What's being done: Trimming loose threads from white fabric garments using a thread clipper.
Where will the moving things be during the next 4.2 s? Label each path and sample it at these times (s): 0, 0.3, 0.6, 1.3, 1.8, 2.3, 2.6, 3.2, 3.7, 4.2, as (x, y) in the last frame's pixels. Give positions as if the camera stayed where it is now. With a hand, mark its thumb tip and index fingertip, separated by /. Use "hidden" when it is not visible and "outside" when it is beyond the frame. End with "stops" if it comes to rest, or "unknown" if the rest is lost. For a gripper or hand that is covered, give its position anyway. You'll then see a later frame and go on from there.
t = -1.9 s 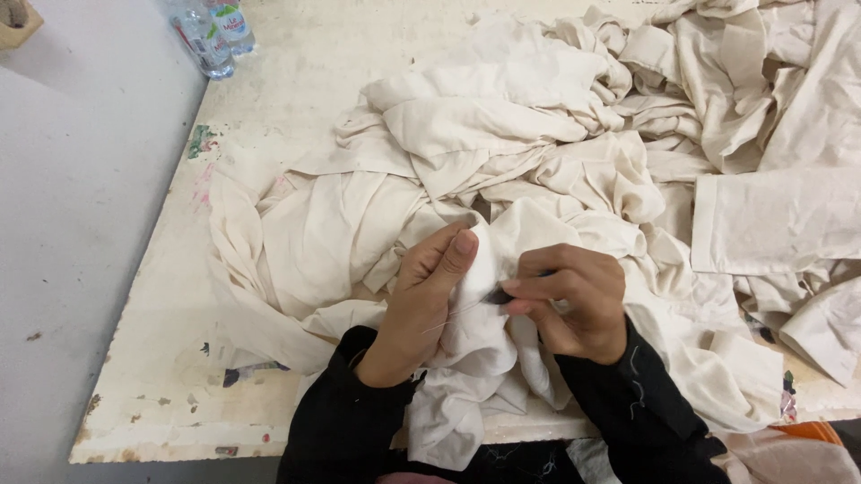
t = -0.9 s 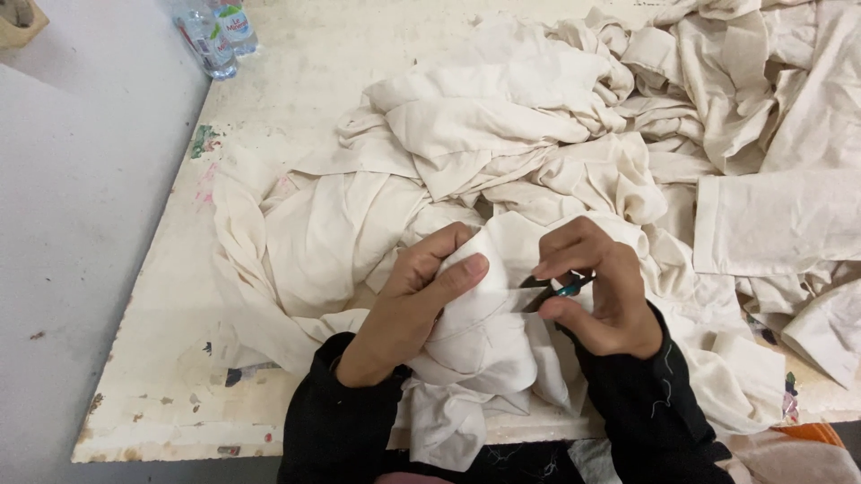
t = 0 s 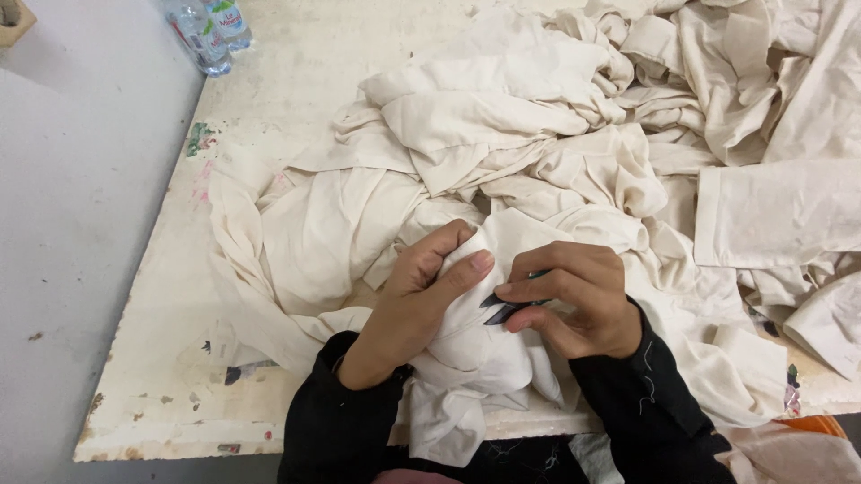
black thread clipper: (511, 304) (496, 311) (529, 302) (526, 284) (517, 296) (540, 307) (618, 372) (585, 353) (603, 257) (586, 252)
white collared shirt: (465, 323) (464, 322) (470, 314) (462, 309) (462, 312) (465, 315) (467, 315) (464, 309) (473, 301) (479, 301)
left hand: (485, 253)/(479, 270) (488, 252)/(481, 273) (482, 244)/(479, 265) (469, 231)/(464, 254) (471, 232)/(468, 255) (468, 226)/(467, 246) (472, 227)/(449, 262) (442, 229)/(465, 212) (472, 288)/(445, 249) (474, 249)/(473, 254)
right hand: (503, 321)/(502, 292) (497, 315)/(496, 298) (508, 327)/(501, 291) (515, 296)/(514, 264) (505, 308)/(506, 284) (523, 335)/(521, 296) (564, 396)/(557, 379) (553, 367)/(550, 335) (551, 236)/(550, 226) (545, 253)/(540, 235)

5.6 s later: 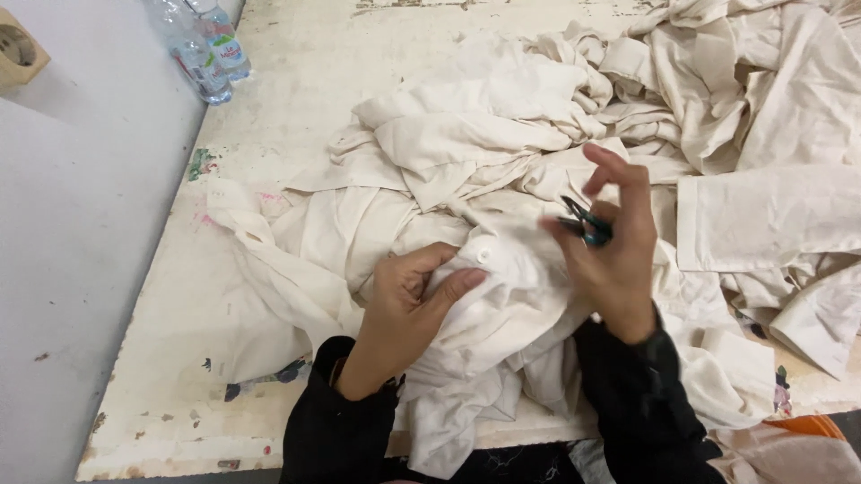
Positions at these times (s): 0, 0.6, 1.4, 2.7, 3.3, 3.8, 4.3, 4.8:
black thread clipper: (588, 225) (506, 274) (559, 279) (532, 270) (534, 358) (538, 456) (537, 420) (547, 438)
white collared shirt: (478, 312) (484, 320) (495, 313) (497, 320) (448, 355) (427, 392) (407, 380) (402, 367)
left hand: (477, 273)/(474, 286) (496, 285)/(491, 291) (500, 281)/(499, 286) (503, 298)/(515, 305) (426, 389)/(385, 314) (420, 443)/(432, 428) (334, 429)/(281, 346) (444, 392)/(446, 360)
right hand: (544, 210)/(596, 147) (513, 272)/(522, 268) (509, 271)/(550, 237) (543, 288)/(471, 239) (505, 451)/(459, 444) outside/(488, 442) (540, 409)/(521, 395) (498, 420)/(490, 420)

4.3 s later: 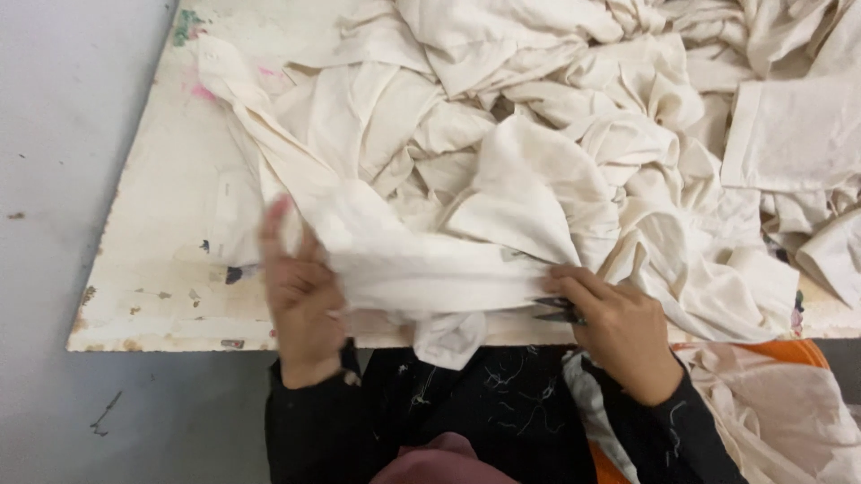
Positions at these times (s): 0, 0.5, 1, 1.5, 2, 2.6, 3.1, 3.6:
black thread clipper: (560, 311) (575, 321) (596, 336) (530, 335) (588, 311) (549, 318) (554, 312) (555, 290)
white collared shirt: (430, 255) (419, 253) (431, 258) (424, 277) (432, 268) (448, 255) (442, 256) (429, 265)
left hand: (352, 294)/(295, 199) (458, 285)/(459, 258) (430, 359)/(423, 362) (467, 364)/(471, 346) (442, 306)/(457, 277) (492, 319)/(484, 284) (485, 313)/(458, 277) (492, 363)/(458, 322)
right hand: (563, 300)/(546, 285) (525, 302)/(516, 302) (547, 340)/(537, 303) (498, 346)/(488, 328) (552, 300)/(549, 308) (526, 285)/(520, 292) (517, 331)/(535, 278) (521, 278)/(524, 277)

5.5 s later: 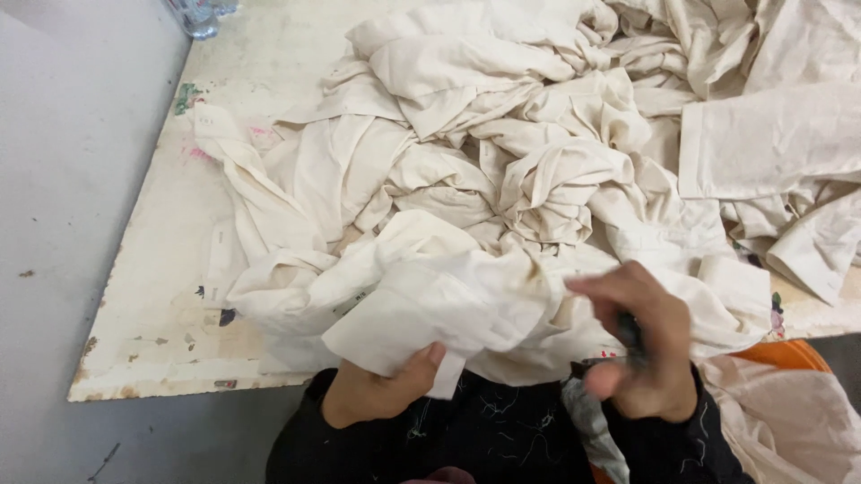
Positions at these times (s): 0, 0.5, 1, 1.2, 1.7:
black thread clipper: (631, 339) (549, 317) (551, 322) (541, 322) (559, 322)
left hand: (436, 356)/(440, 338) (433, 357)/(445, 354) (440, 354)/(426, 329) (433, 355)/(425, 320) (428, 351)/(414, 312)
right hand: (598, 379)/(578, 295) (530, 326)/(542, 303) (533, 328)/(532, 306) (523, 328)/(523, 305) (520, 343)/(530, 295)

